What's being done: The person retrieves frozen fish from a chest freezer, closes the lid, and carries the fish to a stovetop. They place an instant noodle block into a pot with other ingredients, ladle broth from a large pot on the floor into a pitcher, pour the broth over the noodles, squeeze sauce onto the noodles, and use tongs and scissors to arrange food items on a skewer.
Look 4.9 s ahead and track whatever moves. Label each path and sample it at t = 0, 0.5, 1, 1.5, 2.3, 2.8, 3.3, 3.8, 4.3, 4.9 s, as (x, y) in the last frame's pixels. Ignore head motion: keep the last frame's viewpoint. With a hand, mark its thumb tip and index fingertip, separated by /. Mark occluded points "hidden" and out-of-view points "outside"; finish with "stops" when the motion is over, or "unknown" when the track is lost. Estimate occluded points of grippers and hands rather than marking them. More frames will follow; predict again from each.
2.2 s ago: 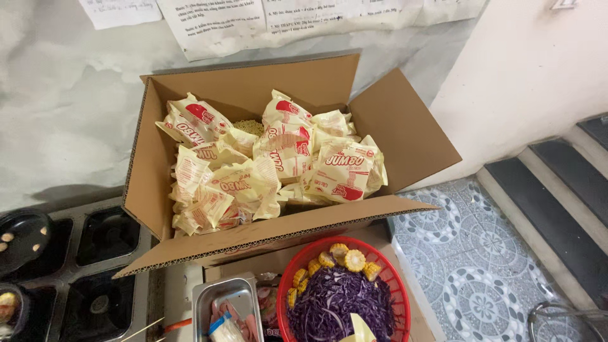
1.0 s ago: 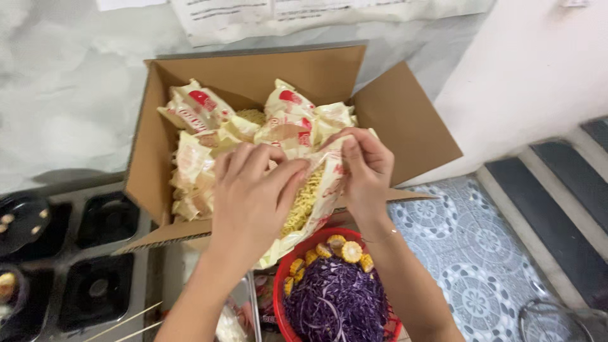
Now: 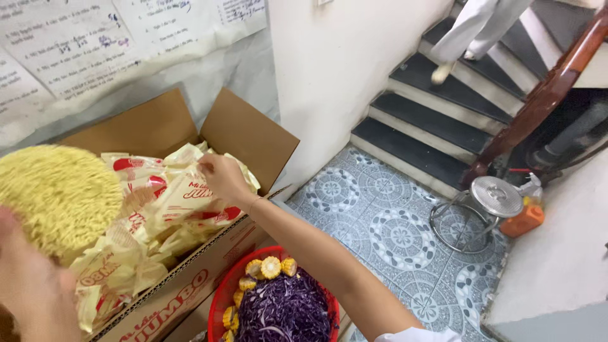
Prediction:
cream and red noodle packet: (188, 195) (194, 215) hidden hidden hidden hidden hidden hidden hidden hidden
round instant noodle block: (55, 199) outside hidden outside outside outside outside outside outside outside
left hand: (11, 215)/(29, 203) outside/(23, 337) outside outside outside outside outside outside outside outside
right hand: (199, 169)/(197, 165) (120, 289)/(105, 267) outside outside outside outside outside outside outside outside

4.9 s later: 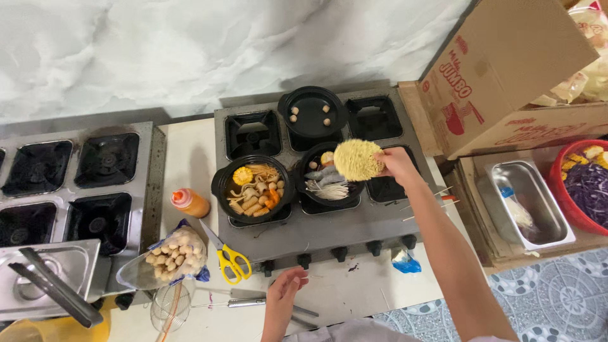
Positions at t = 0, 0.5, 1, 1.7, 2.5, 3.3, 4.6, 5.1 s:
round instant noodle block: (358, 160) (332, 174) (329, 173) (330, 175) (315, 199) hidden hidden hidden
translucent yellowish plastic pitcher: (55, 329) (55, 329) (55, 329) (55, 329) (55, 329) outside outside outside
left hand: (297, 278)/(303, 270) (306, 276)/(311, 269) (309, 278)/(314, 271) (310, 277)/(313, 268) outside outside outside unknown
right hand: (372, 154)/(370, 158) (345, 167)/(353, 167) (329, 194)/(319, 166) (334, 193)/(321, 166) outside outside outside outside

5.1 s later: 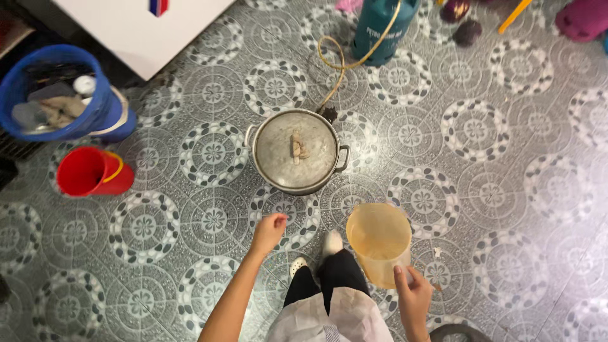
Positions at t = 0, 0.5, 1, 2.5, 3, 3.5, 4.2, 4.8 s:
translucent yellowish plastic pitcher: (379, 243) (361, 192) (371, 170) (300, 170) (306, 177) (284, 179) (298, 171) (313, 173)
large round metal pot lid: (296, 149) (296, 146) (277, 155) (224, 237) (220, 216) (213, 222) (214, 214) (216, 218)
left hand: (289, 217)/(288, 213) (302, 140)/(294, 138) (277, 153)/(271, 154) (220, 240)/(219, 242) (214, 216)/(216, 223) (208, 223)/(211, 229) (212, 213)/(214, 219) (213, 214)/(214, 221)
right hand: (396, 267)/(395, 273) (369, 218)/(369, 222) (377, 185)/(382, 188) (300, 160)/(307, 168) (299, 163)/(303, 168) (280, 162)/(289, 167) (303, 157)/(309, 165) (304, 160)/(310, 164)

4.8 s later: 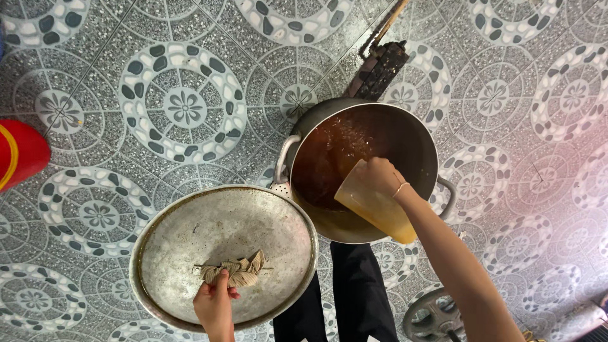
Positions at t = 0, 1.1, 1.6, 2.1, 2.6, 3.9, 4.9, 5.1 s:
translucent yellowish plastic pitcher: (374, 202) (328, 155) (366, 193) (394, 212) (429, 265) outside outside outside
large round metal pot lid: (224, 258) (226, 262) (232, 262) (251, 255) (321, 190) hidden hidden hidden
left hand: (223, 270)/(227, 279) (224, 280)/(227, 287) (232, 279)/(234, 284) (242, 258)/(242, 269) (322, 179)/(316, 189) outside outside outside
right hand: (357, 169)/(364, 172) (336, 154)/(341, 156) (359, 191)/(365, 196) (409, 224)/(405, 228) (445, 307)/(430, 316) outside outside outside

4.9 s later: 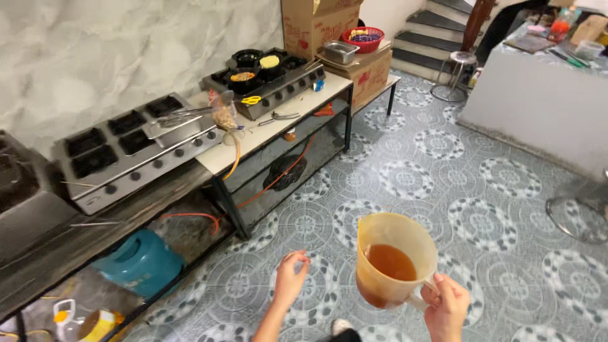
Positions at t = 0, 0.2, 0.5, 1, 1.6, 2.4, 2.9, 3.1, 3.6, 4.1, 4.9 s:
translucent yellowish plastic pitcher: (393, 260) (383, 196) (363, 142) (348, 86) (308, 54) (294, 54) (293, 52) (293, 52) (293, 51) (293, 51) (299, 51)
left hand: (304, 265)/(303, 262) (293, 240)/(291, 237) (263, 215)/(262, 215) (307, 125)/(306, 125) (296, 120)/(296, 121) (301, 112)/(301, 117) (301, 114)/(302, 117) (301, 114)/(302, 117) (302, 113)/(301, 116) (301, 114)/(301, 117) (297, 111)/(299, 116)
right hand: (438, 276)/(434, 290) (420, 208)/(418, 221) (395, 145)/(395, 156) (372, 85)/(373, 92) (320, 47)/(324, 50) (292, 48)/(300, 48) (290, 46)/(298, 45) (290, 46)/(298, 45) (288, 45)/(295, 45) (289, 45)/(295, 45) (312, 42)/(319, 47)

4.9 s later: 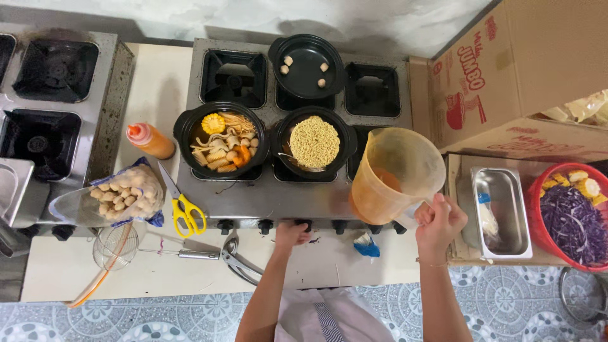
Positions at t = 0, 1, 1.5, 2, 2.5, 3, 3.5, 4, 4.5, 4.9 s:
translucent yellowish plastic pitcher: (395, 177) (405, 241) (439, 260) (430, 249) (434, 258) stops
metal pot gripper tongs: (238, 263) (238, 263) (237, 265) (257, 268) (320, 277) (304, 244) (323, 188) (325, 185) (319, 185) (308, 182)
left hand: (308, 224)/(306, 229) (273, 265)/(279, 264) (257, 269)/(226, 277) (260, 269)/(260, 287) (312, 291)/(318, 292) (274, 251)/(268, 251) (259, 257)/(257, 255) (266, 261)/(263, 257) stops
right hand: (440, 195)/(438, 218) (455, 275)/(443, 294) (458, 291)/(450, 303) (436, 281)/(427, 285) (375, 284)/(370, 274) (311, 251)/(297, 234) (324, 189)/(325, 195) (323, 188)/(326, 200) (317, 189)/(319, 200) (306, 185)/(304, 193)

